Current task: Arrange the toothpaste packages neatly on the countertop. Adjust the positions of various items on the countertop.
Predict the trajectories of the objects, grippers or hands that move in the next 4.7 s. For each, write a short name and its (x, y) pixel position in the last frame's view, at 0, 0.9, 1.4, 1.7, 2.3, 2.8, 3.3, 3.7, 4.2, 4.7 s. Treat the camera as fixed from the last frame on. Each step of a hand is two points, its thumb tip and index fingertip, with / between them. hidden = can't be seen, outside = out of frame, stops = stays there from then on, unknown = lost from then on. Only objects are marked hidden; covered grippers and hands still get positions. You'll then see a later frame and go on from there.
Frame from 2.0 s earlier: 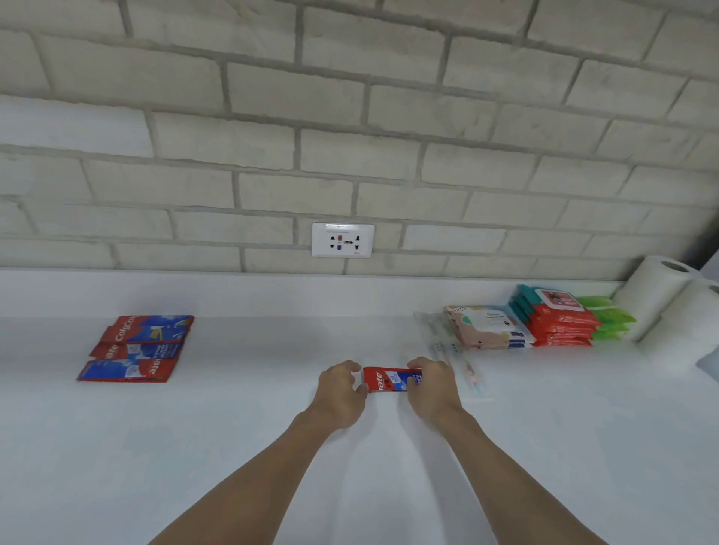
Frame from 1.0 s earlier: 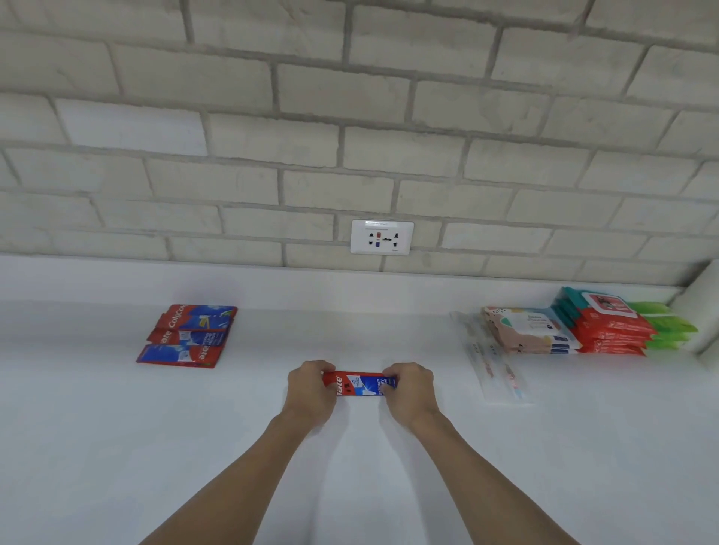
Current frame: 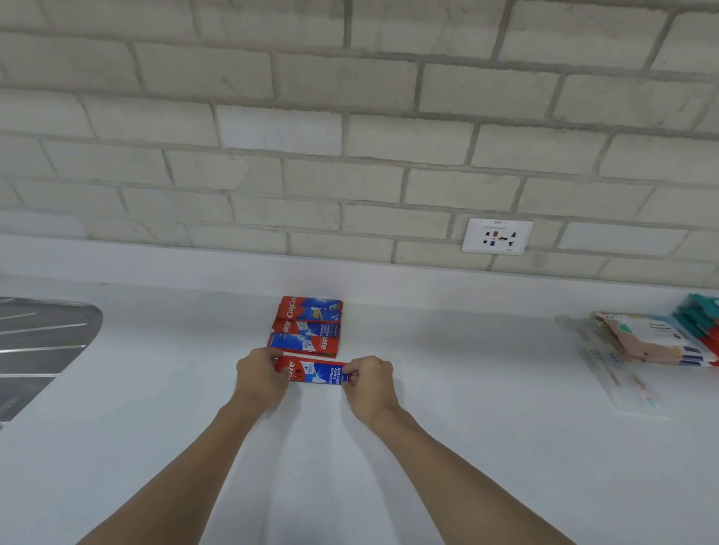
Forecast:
red and blue Colgate toothpaste package: (312, 371) (299, 365) (285, 364) stops
clear toothbrush packs: (613, 366) (613, 366) (613, 366) (613, 366) (604, 357) (563, 359) (496, 358) (440, 354) (403, 349) (402, 349)
left hand: (288, 364)/(281, 352) (296, 347)/(287, 335) (508, 364)/(504, 348) (601, 380)/(590, 359) (621, 390)/(604, 359) (586, 391)/(569, 362) (512, 387)/(498, 359) (443, 376)/(437, 351) (402, 370)/(399, 342) (403, 366)/(399, 341)
right hand: (340, 377)/(345, 367) (374, 385)/(365, 379) (585, 396)/(569, 391) (657, 392)/(635, 380) (638, 382)/(619, 369) (595, 377)/(581, 371) (520, 380)/(509, 358) (459, 378)/(454, 368) (424, 370)/(418, 349) (422, 370)/(416, 347)

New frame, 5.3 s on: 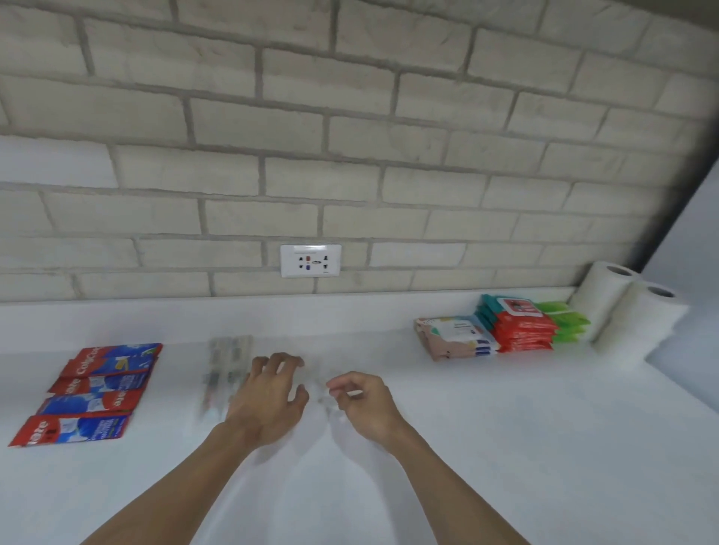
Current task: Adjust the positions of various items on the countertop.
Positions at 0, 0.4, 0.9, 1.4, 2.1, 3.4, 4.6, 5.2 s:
stack of pastel wipe packs: (455, 336) (455, 336) (461, 337) (453, 338) (454, 338) (420, 344) (328, 352) (323, 348)
left hand: (309, 382)/(309, 357) (423, 364)/(413, 348) (460, 348)/(427, 338) (446, 332)/(427, 337) (438, 339)/(443, 359) (406, 346)/(416, 334) (300, 362)/(298, 348) (302, 352)/(299, 348)
right hand: (345, 393)/(332, 390) (476, 386)/(466, 381) (494, 352)/(499, 339) (487, 356)/(488, 341) (493, 341)/(498, 344) (455, 347)/(452, 333) (374, 358)/(371, 358) (367, 356)/(367, 358)

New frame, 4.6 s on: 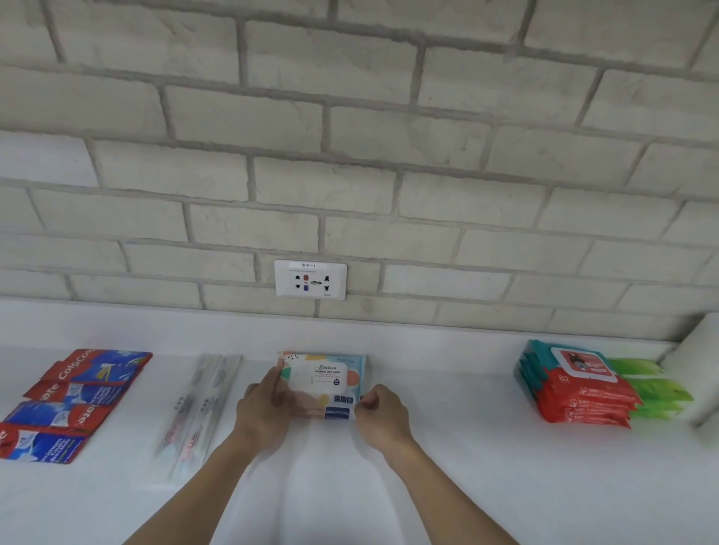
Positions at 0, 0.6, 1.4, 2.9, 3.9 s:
stack of pastel wipe packs: (321, 384) (317, 380) (306, 376) (288, 378) (288, 378)
stack of red and teal wipe packs: (580, 383) (580, 383) (580, 383) (568, 382) (499, 376)
left hand: (281, 397)/(286, 377) (281, 387)/(281, 380) (350, 413)/(339, 385) (569, 368)/(562, 365) (496, 366)/(489, 363)
right hand: (366, 407)/(363, 406) (359, 402)/(358, 404) (411, 427)/(405, 422) (627, 404)/(626, 387) (562, 377)/(543, 363)

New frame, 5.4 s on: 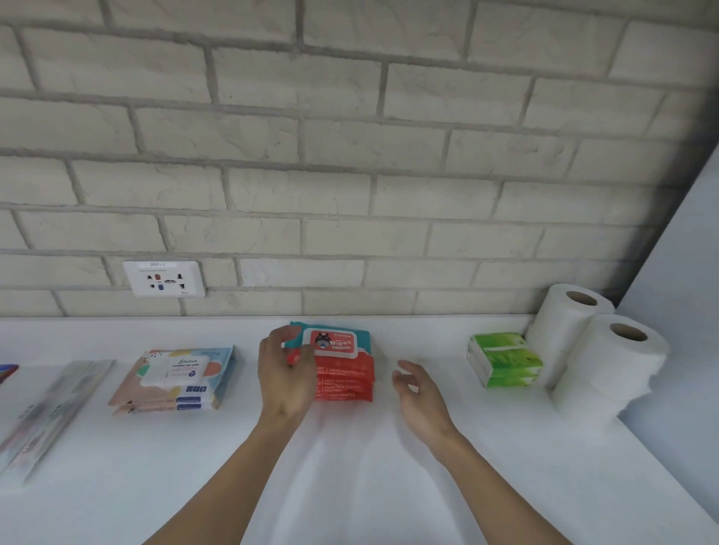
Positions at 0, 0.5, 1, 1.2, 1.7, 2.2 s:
green tissue packs: (504, 360) (504, 360) (504, 360) (509, 359) (491, 360) (453, 360)
left hand: (308, 339)/(303, 327) (425, 375)/(428, 356) (486, 364)/(476, 349) (494, 362)/(479, 346) (477, 367)/(478, 346) (439, 367)/(439, 348)
right hand: (398, 372)/(398, 360) (492, 394)/(488, 381) (526, 375)/(546, 365) (524, 368)/(546, 359) (517, 372)/(518, 355) (480, 370)/(482, 357)

